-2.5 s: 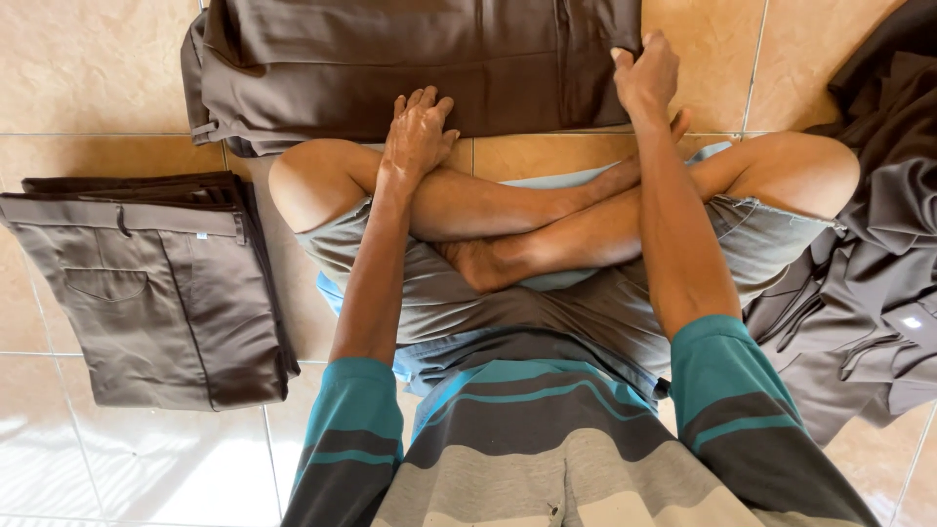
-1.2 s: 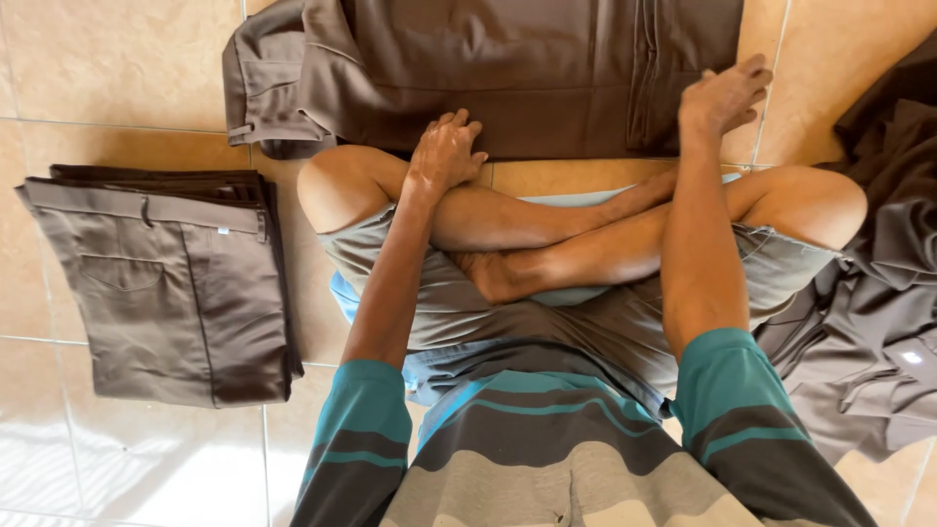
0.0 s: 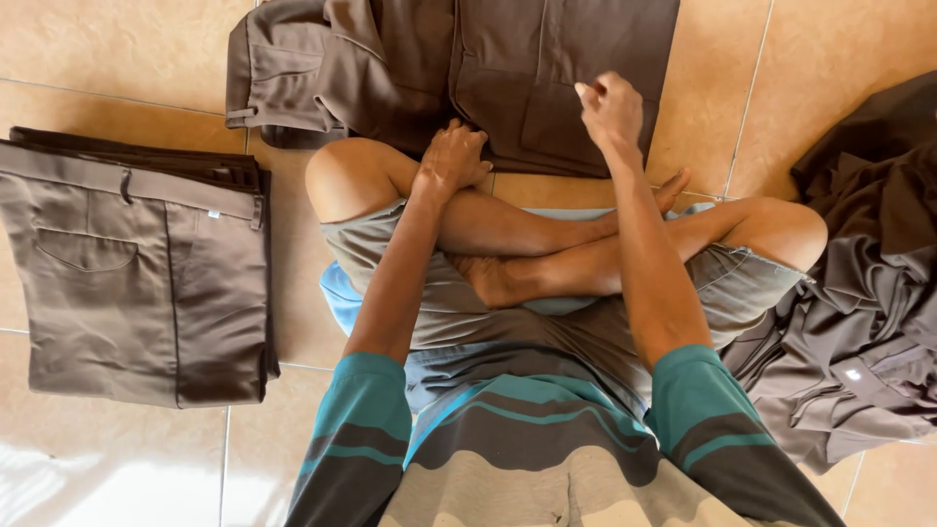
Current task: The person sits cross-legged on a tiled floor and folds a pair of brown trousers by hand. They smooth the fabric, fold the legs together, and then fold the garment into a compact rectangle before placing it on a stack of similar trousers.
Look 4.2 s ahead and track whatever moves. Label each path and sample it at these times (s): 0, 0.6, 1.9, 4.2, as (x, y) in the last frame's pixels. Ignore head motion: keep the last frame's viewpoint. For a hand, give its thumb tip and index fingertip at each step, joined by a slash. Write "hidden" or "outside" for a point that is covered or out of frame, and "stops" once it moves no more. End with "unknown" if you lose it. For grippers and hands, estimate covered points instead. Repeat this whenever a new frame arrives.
brown trousers: (461, 81) (463, 74) (530, 79) (572, 67)
left hand: (488, 165)/(476, 151) (435, 133)/(432, 103) (435, 104)/(436, 100) (408, 77)/(408, 72)
right hand: (577, 82)/(591, 91) (538, 88)/(533, 77) (587, 115)/(619, 103) (541, 150)/(584, 102)

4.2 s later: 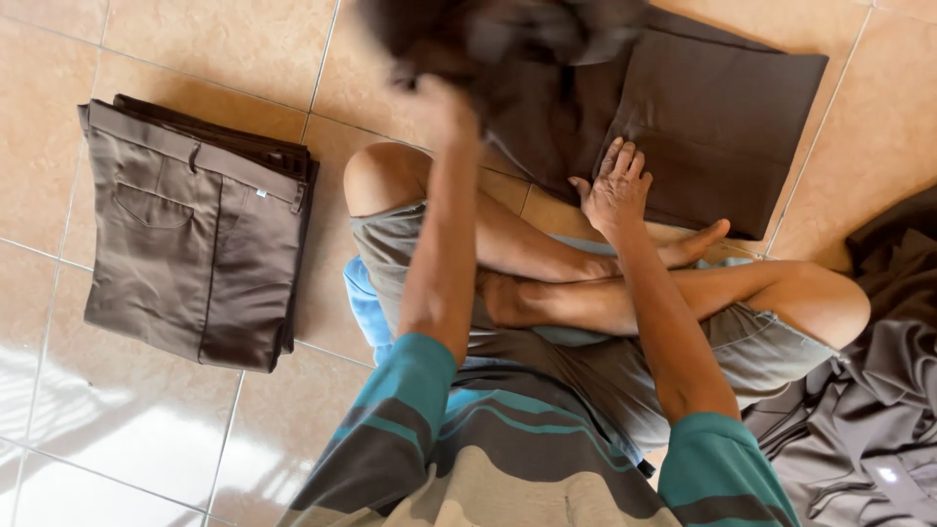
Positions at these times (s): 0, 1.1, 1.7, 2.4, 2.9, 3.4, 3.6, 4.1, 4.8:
brown trousers: (615, 102) (571, 105) (552, 95) (548, 101) (592, 113) (510, 94) (520, 92) (566, 101) (577, 107)
left hand: (455, 92)/(456, 88) (571, 149)/(558, 134) (532, 137)/(526, 138) (535, 145)/(523, 126) (571, 173)/(569, 143) (561, 207)/(553, 183) (560, 214)/(554, 196) (581, 219)/(586, 222) (498, 119)/(464, 111)
right hand: (571, 179)/(620, 138) (628, 152)/(641, 137) (675, 145)/(681, 132) (729, 157)/(747, 169) (818, 148)/(837, 181) (493, 34)/(501, 53) (568, 96)/(585, 91) (662, 128)/(683, 131) (603, 168)/(648, 136)

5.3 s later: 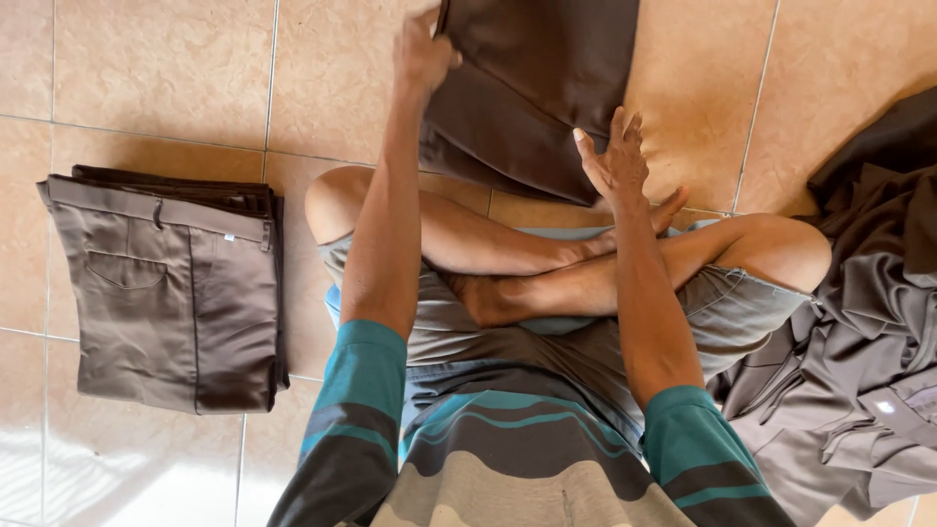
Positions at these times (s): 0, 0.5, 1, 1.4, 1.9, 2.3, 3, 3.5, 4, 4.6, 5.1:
brown trousers: (530, 85) (522, 84) (515, 84) (521, 84) (574, 93) (585, 105) (582, 101) (540, 93) (542, 100) (539, 110) (536, 122)
right hand: (578, 132)/(622, 110) (578, 137)/(615, 123) (590, 145)/(607, 141) (521, 154)/(547, 162) (662, 140)/(691, 136) (610, 142)/(642, 116) (592, 166)/(619, 130) (636, 135)/(642, 130) (632, 160)/(652, 142) (627, 133)/(634, 142) (589, 140)/(623, 109)

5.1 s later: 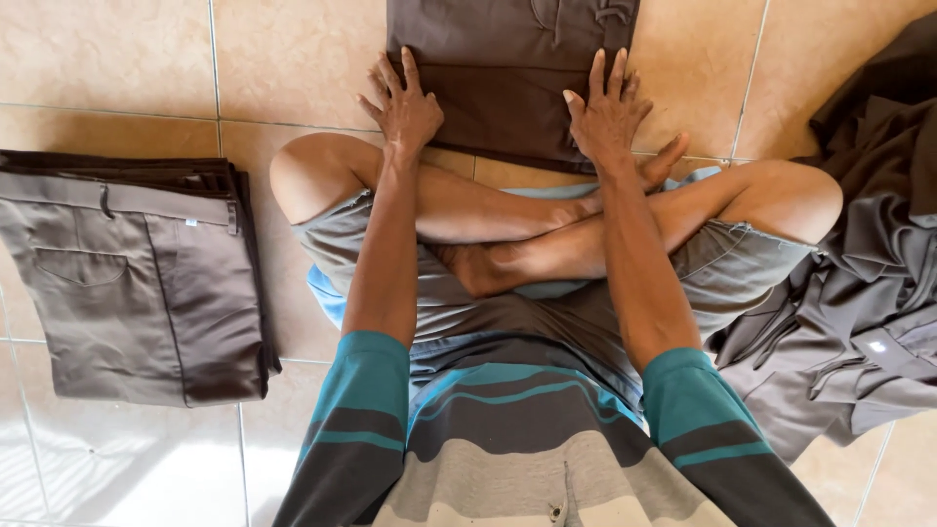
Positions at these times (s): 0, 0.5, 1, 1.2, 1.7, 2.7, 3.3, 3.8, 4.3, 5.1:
brown trousers: (509, 70) (514, 75) (517, 78) (520, 73) (523, 68) (491, 45) (247, 130) (74, 306) (48, 369) (125, 297)
left hand: (432, 102)/(403, 50) (426, 102)/(399, 50) (423, 103)/(400, 52) (426, 103)/(402, 54) (413, 52)/(376, 43) (374, 74)/(360, 64) (97, 242)/(74, 261) outside outside/(22, 519) (136, 341)/(97, 388)
right hand: (569, 88)/(604, 50) (599, 76)/(617, 78) (606, 78)/(620, 81) (609, 69)/(624, 78) (608, 60)/(622, 77) (586, 28)/(594, 24) (305, 30)/(343, 40) outside/(35, 159) unknown

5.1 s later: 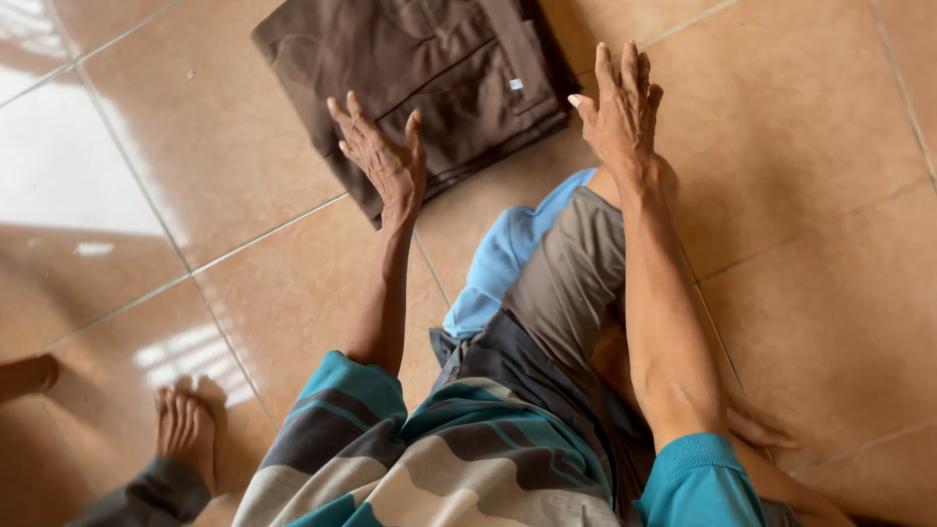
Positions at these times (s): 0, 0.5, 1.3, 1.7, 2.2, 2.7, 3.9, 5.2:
brown trousers: outside outside outside outside outside outside (786, 265) (751, 267)
left hand: (417, 112)/(351, 97) (735, 164)/(718, 103) outside outside outside outside (750, 242)/(730, 180) (788, 293)/(800, 212)
right hand: (576, 100)/(603, 49) (839, 276)/(906, 269) outside outside outside outside (784, 284)/(865, 289) (751, 352)/(734, 340)

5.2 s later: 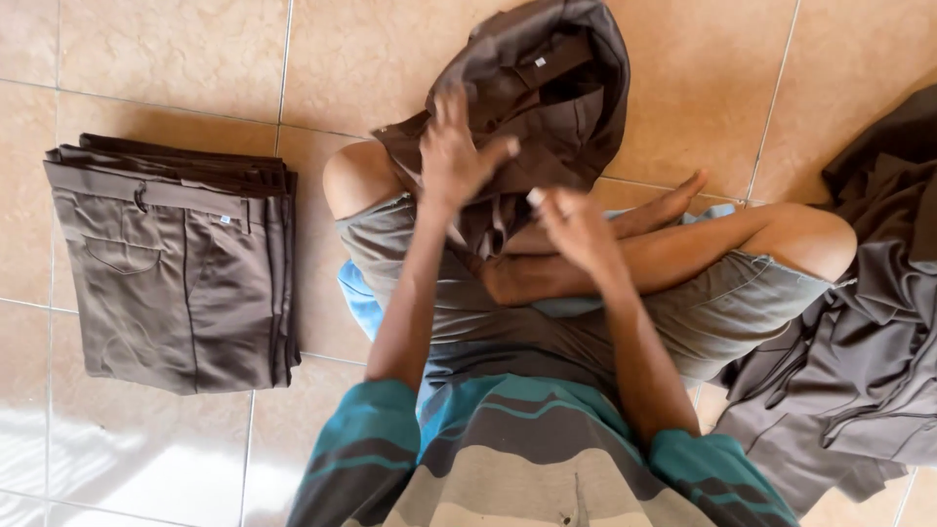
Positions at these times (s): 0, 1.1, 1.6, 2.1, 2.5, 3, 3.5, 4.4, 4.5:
brown trousers: (520, 124) (534, 134) (547, 130) (530, 107) (528, 107) (538, 117) (536, 126) (517, 117) (516, 117)
left hand: (516, 138)/(454, 85) (462, 82)/(452, 80) (663, 125)/(639, 59) (413, 100)/(417, 108) (543, 107)/(545, 67) (501, 207)/(506, 195) (540, 252)/(522, 233) (607, 189)/(619, 134) (577, 146)/(580, 135)
right hand: (545, 202)/(534, 202) (544, 188)/(540, 171) (594, 159)/(597, 147) (596, 172)/(622, 128) (597, 157)/(642, 125) (665, 113)/(621, 114) (628, 129)/(649, 139) (617, 177)/(615, 158) (627, 162)/(603, 126)

